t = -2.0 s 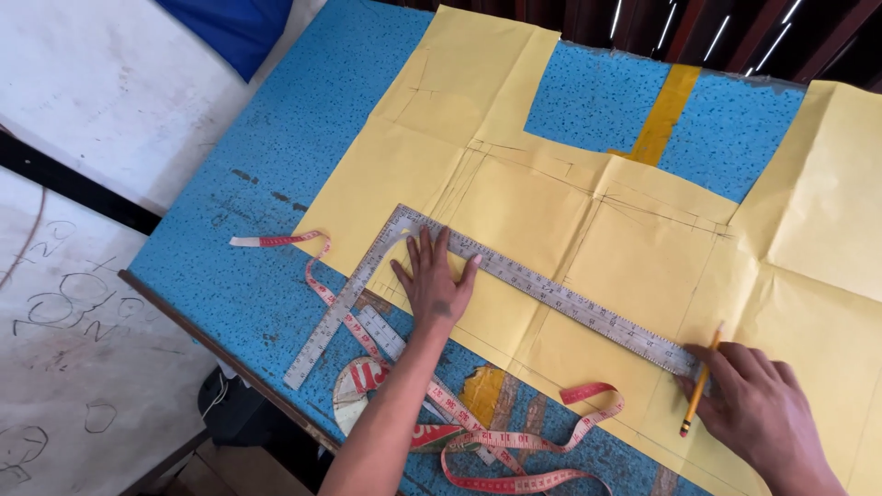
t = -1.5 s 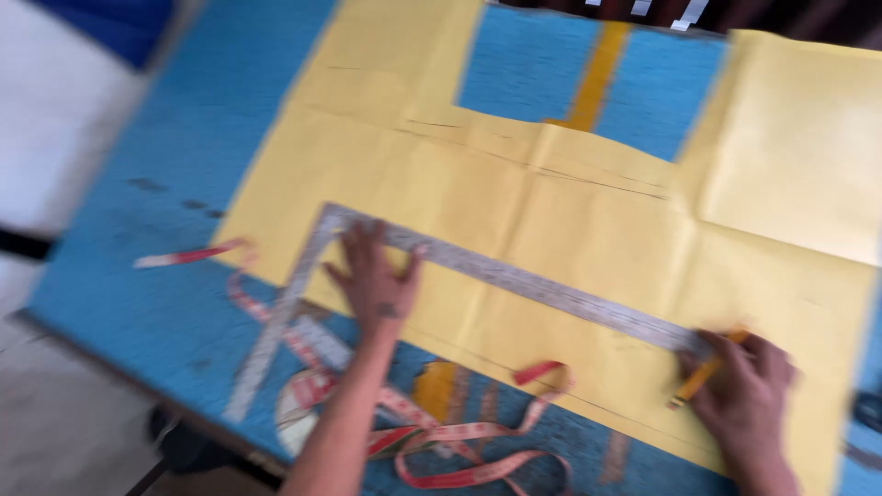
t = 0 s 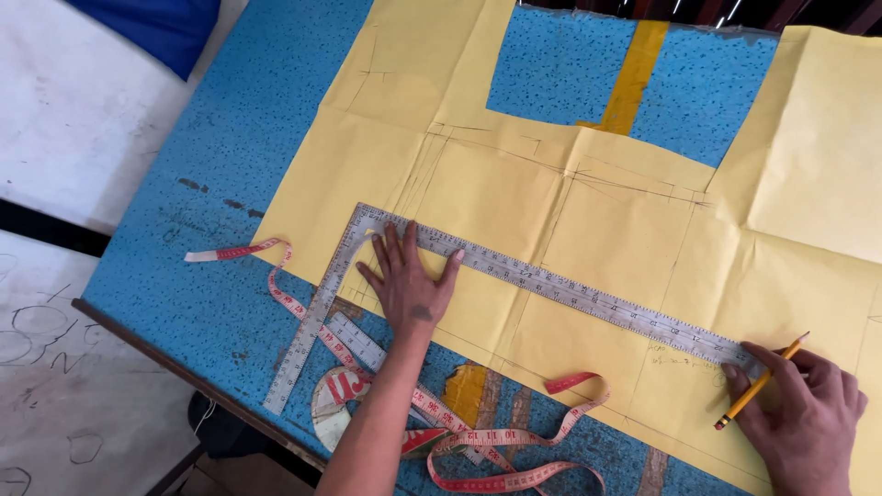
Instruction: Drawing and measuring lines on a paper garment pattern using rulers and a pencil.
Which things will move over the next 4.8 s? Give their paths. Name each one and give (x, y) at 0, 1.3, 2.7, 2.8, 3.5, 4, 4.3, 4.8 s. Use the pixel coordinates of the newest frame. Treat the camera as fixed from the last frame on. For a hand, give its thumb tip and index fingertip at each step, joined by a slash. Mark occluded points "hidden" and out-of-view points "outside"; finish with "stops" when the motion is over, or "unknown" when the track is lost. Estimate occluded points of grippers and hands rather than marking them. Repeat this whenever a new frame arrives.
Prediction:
metal L-square ruler: (475, 258) (468, 249) (473, 252) (465, 250) (456, 251) (455, 252) (460, 249) (466, 249)
yellow pencil: (761, 382) (528, 255) outside outside (806, 344) (780, 321) (778, 304) (600, 278)
right hand: (727, 383)/(753, 349) (505, 254)/(508, 241) outside outside (775, 336)/(757, 336) (750, 318)/(743, 329) (747, 293)/(737, 293) (580, 276)/(568, 265)

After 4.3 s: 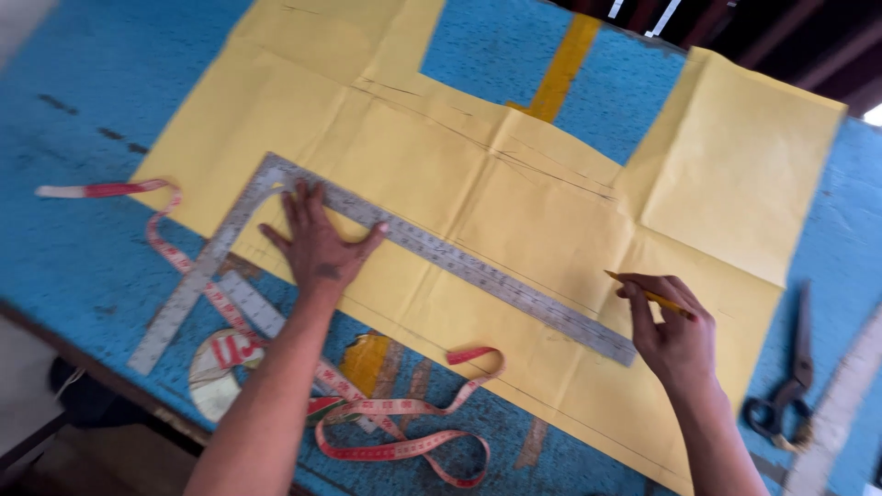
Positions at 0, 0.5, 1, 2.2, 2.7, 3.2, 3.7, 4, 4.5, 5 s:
metal L-square ruler: (379, 220) (382, 221) (377, 218) (347, 243) (364, 253) stops
yellow pencil: (650, 295) (506, 260) (445, 234) (389, 307) (438, 257) (436, 225) (395, 194) (391, 191) (446, 306) (493, 403)
red and white measuring tape: (335, 382) (335, 382) (335, 382) (335, 382) (305, 406) (286, 391) stops
short straight steel ruler: (280, 331) (280, 331) (280, 331) (298, 361) (394, 232) (401, 226) (399, 228) (399, 228) (410, 232) (444, 248)
left hand: (383, 231)/(320, 187) (385, 227)/(320, 184) (381, 227)/(318, 185) (279, 366)/(281, 354) (369, 217)/(365, 212) (383, 219)/(336, 192) (382, 227)/(333, 195) (384, 228)/(334, 195) (382, 221)/(332, 191) (448, 240)/(407, 200)
right hand: (628, 284)/(620, 283) (488, 255)/(478, 244) (428, 233)/(419, 219) (380, 310)/(368, 283) (430, 259)/(423, 238) (415, 216)/(411, 199) (374, 197)/(363, 188) (369, 196)/(360, 188) (433, 314)/(425, 280) (475, 412)/(473, 386)

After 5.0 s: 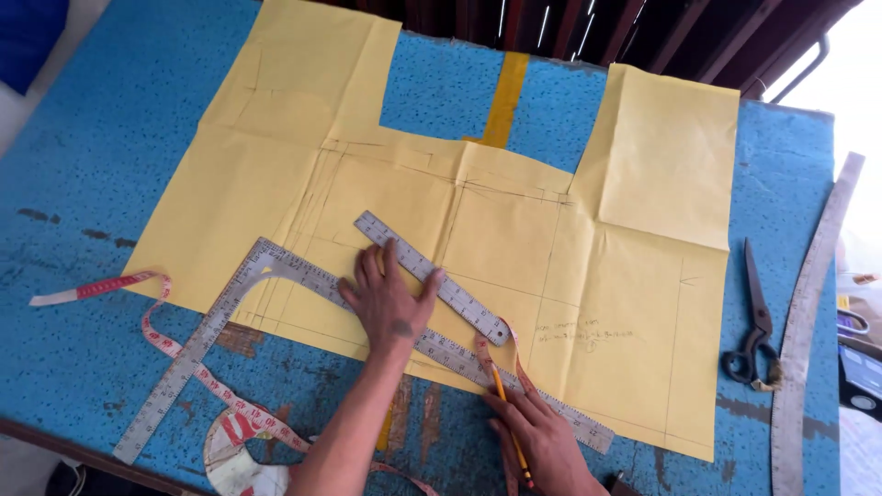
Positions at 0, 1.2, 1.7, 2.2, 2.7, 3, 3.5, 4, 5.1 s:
yellow pencil: (506, 411) (521, 321) (369, 244) (372, 240) (368, 228) (370, 228) (369, 231) (381, 244) (493, 271)
short straight steel ruler: (431, 277) (401, 272) (374, 268) (372, 264) (395, 265) (395, 267) (396, 268) (396, 267) (482, 299)
left hand: (434, 269)/(390, 241) (400, 272)/(341, 243) (392, 272)/(336, 250) (393, 272)/(330, 250) (401, 269)/(337, 247) (402, 271)/(337, 247) (404, 271)/(338, 247) (408, 268)/(340, 248) (490, 302)/(420, 269)
right hand: (491, 422)/(484, 398) (506, 317)/(497, 298) (358, 247)/(348, 239) (359, 244)/(346, 237) (358, 232)/(346, 232) (359, 235)/(345, 233) (358, 237)/(344, 235) (374, 248)/(357, 245) (479, 272)/(463, 263)

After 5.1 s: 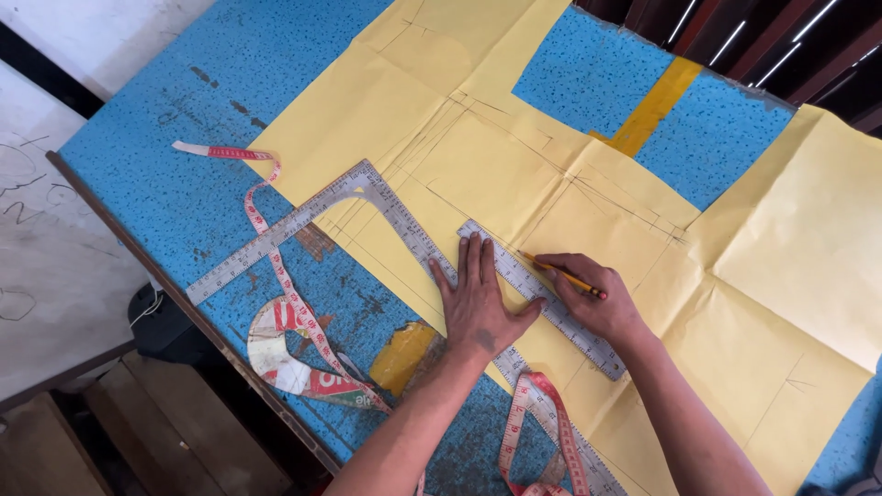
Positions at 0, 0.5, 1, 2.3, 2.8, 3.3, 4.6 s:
metal L-square ruler: (431, 256) (431, 256) (431, 256) (431, 256) (406, 252) (359, 177) (318, 154)
yellow pencil: (564, 274) (564, 258) (567, 260) (570, 433) (534, 418) (484, 362) (516, 380)
red and white measuring tape: (365, 393) (365, 393) (365, 393) (365, 393) (365, 393) (290, 298) (236, 218)
short straight steel ruler: (540, 298) (571, 311) (575, 312) (518, 348) (475, 345) (430, 282) (456, 254)
left hand: (547, 304)/(490, 243) (577, 319)/(517, 257) (580, 320)/(520, 260) (503, 361)/(479, 295) (434, 343)/(453, 292) (367, 237)/(386, 210) (450, 267)/(492, 215)
right hand: (549, 270)/(536, 254) (551, 258)/(534, 251) (553, 259)/(534, 250) (538, 444)/(557, 399) (500, 416)/(527, 389) (455, 356)/(466, 362) (479, 373)/(504, 359)

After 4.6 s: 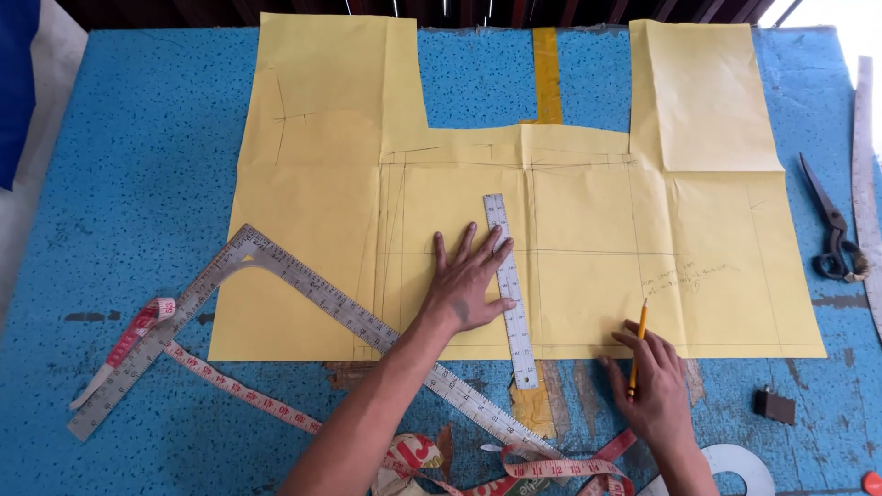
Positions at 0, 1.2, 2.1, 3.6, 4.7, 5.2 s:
yellow pencil: (638, 347) (552, 305) stops
right hand: (606, 365)/(612, 339) (542, 304)/(539, 276) (541, 302)/(536, 271) stops

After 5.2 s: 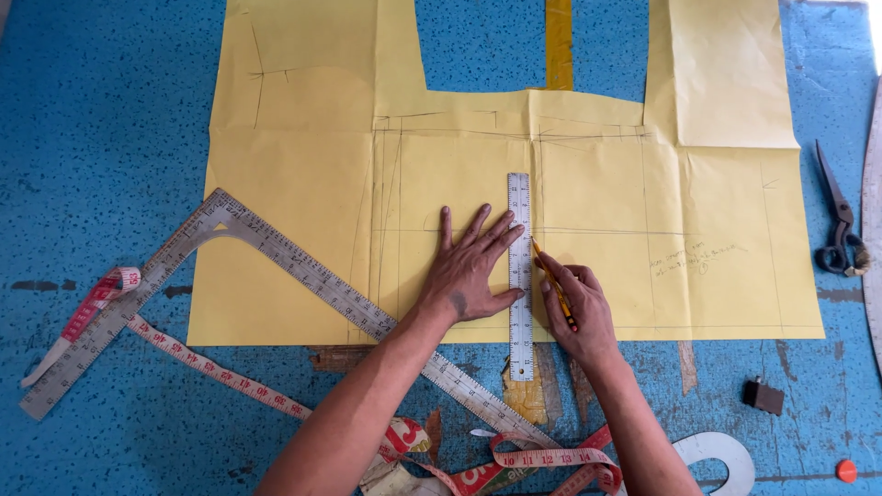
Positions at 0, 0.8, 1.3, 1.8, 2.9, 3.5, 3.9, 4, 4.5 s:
yellow pencil: (553, 284) (553, 283) (558, 287) (555, 284) (625, 411) (624, 358) stops
short straight steel ruler: (520, 277) (520, 276) (520, 276) (519, 276) (522, 279) (495, 280) (516, 268) (525, 274) (522, 351)
left hand: (520, 294)/(522, 226) (522, 293)/(522, 228) (519, 292)/(522, 227) (521, 293)/(521, 227) (522, 294)/(524, 228) (487, 278)/(477, 274) (517, 270)/(505, 266) (526, 281)/(514, 270) (522, 348)/(512, 339)
right hand: (544, 284)/(538, 252) (545, 284)/(538, 257) (552, 286)/(545, 258) (548, 284)/(541, 255) (612, 400)/(592, 374) (611, 367)/(602, 332) (612, 371)/(606, 338) stops

